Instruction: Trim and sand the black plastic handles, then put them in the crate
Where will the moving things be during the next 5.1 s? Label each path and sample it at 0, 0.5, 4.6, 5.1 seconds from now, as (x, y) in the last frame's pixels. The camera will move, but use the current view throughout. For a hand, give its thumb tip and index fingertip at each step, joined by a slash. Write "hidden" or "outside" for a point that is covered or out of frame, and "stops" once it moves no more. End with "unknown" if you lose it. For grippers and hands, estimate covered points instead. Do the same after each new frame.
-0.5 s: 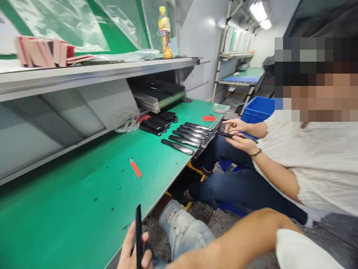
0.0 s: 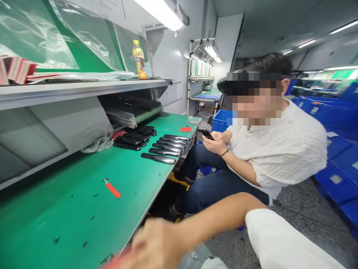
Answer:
red sanding pad: hidden (167, 227) (117, 176) (117, 176)

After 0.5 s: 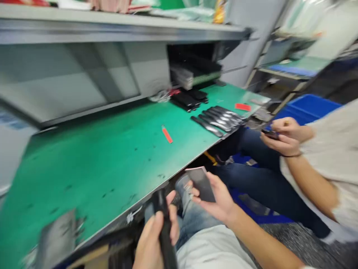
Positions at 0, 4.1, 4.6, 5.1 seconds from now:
black plastic handle: (165, 238) (53, 177) (59, 168) (59, 168)
red sanding pad: (201, 185) (168, 127) stops
left hand: (162, 210)/(169, 198) (76, 135)/(75, 141) (148, 108)/(146, 110) (149, 108)/(145, 108)
right hand: (203, 174)/(187, 176) (177, 104)/(179, 104) unknown

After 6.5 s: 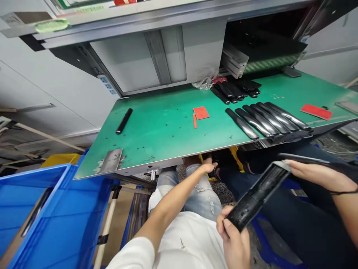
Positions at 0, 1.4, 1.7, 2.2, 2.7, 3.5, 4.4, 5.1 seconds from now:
black plastic handle: (257, 197) (119, 142) (133, 148) (136, 145) (115, 148) (152, 151) stops
red craft knife: (195, 120) (174, 145) (167, 160) (159, 171) (189, 171) (163, 168) (171, 161) (175, 162)
left hand: (224, 163)/(223, 162) (121, 135)/(126, 139) (126, 135)/(136, 131) (128, 134)/(138, 133) (111, 149)/(123, 136) (145, 139)/(155, 136) stops
right hand: (225, 215)/(223, 213) (173, 139)/(162, 151) (168, 155)/(159, 168) (151, 179)/(147, 170) (180, 168)/(180, 175) (167, 171)/(157, 168) (143, 189)/(165, 174) (150, 182)/(167, 174)

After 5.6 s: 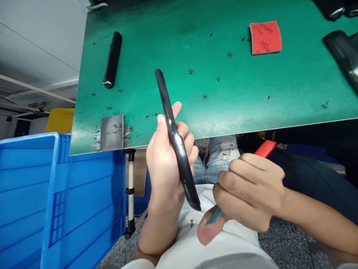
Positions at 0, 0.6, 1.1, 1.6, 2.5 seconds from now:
black plastic handle: (177, 142) (170, 180) (174, 189) (176, 186) (180, 221)
red craft knife: (243, 180) (239, 227) (247, 194) (252, 194) (250, 201)
left hand: (161, 111)/(179, 103) (172, 207)/(194, 198) (179, 212)/(203, 201) (177, 204)/(200, 193) (177, 235)/(194, 209)
right hand: (191, 216)/(217, 196) outside/(205, 224) outside/(224, 216) (184, 254)/(225, 218) outside/(222, 223)

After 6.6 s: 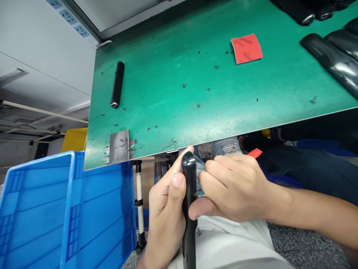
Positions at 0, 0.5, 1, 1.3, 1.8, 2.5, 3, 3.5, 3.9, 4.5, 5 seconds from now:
black plastic handle: (190, 215) (191, 214) (190, 208) (190, 205) (187, 192) (169, 177) (152, 172) (135, 176) (145, 183) (147, 185) (158, 188)
red craft knife: (230, 172) (228, 185) (226, 191) (225, 194) (223, 204) (218, 207) (217, 197) (213, 203) (212, 194) (214, 199) (218, 182)
left hand: (176, 172)/(187, 153) (179, 165)/(189, 148) (177, 157)/(181, 143) (176, 152)/(181, 139) (171, 144)/(182, 136) (142, 133)/(157, 125) (116, 141)/(131, 135) unknown
right hand: (186, 216)/(214, 189) (187, 233)/(212, 200) (186, 242)/(212, 211) (186, 248)/(211, 215) outside/(213, 227) (180, 254)/(209, 224) (177, 224)/(205, 213) (184, 207)/(178, 192) (196, 221)/(184, 197) (210, 210)/(199, 200) (182, 241)/(201, 194)

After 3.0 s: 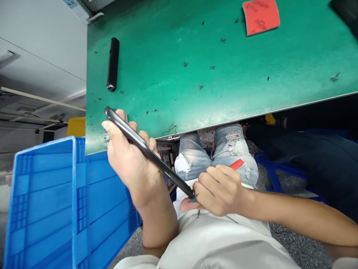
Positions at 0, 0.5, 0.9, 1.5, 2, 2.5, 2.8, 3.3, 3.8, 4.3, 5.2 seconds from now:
black plastic handle: (151, 155) (132, 156) (143, 164) (145, 165) (157, 169) (161, 168) (163, 166) (164, 170) (167, 169) (171, 168) (166, 167)
red craft knife: (218, 180) (214, 184) (214, 175) (216, 179) (220, 164) (226, 162) (229, 162) (230, 164) (222, 168) (224, 168) (233, 165)
right hand: (177, 204)/(205, 195) (183, 187)/(177, 172) (196, 200)/(184, 177) (212, 189)/(199, 181) (181, 219)/(202, 176) (183, 214)/(209, 178) (185, 204)/(212, 179) (186, 203)/(214, 181) (188, 208)/(209, 181) (193, 207)/(209, 182) (189, 197)/(214, 179)

